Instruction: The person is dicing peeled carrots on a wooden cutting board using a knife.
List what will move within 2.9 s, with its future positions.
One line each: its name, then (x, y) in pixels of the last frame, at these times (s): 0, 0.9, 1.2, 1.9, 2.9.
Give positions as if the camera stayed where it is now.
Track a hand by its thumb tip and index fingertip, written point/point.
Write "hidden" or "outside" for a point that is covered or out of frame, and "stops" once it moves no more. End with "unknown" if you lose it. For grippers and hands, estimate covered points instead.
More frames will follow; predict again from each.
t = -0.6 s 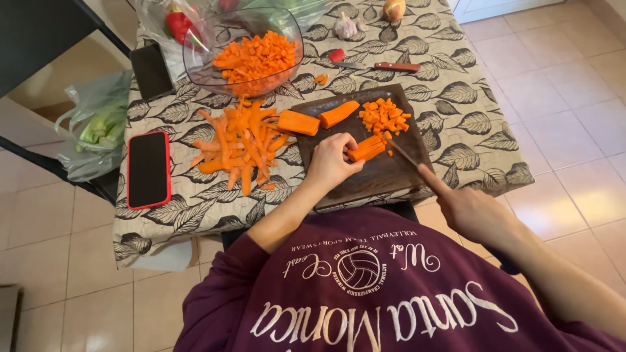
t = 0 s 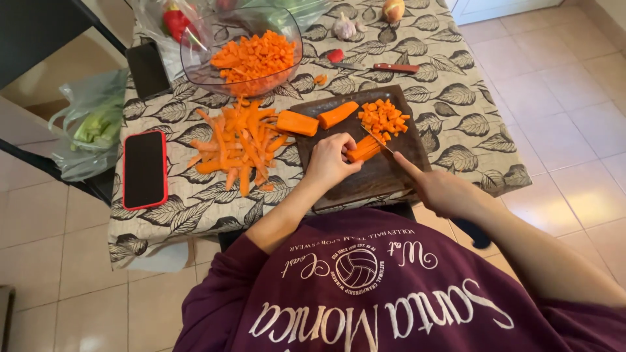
left hand: (362, 165)/(354, 152) (359, 165)/(353, 156) (361, 166)/(354, 154) (359, 165)/(353, 154) (362, 164)/(369, 146)
right hand: (423, 191)/(397, 151) (418, 188)/(390, 152) (435, 199)/(408, 161) (419, 196)/(395, 162) (426, 191)/(394, 158)

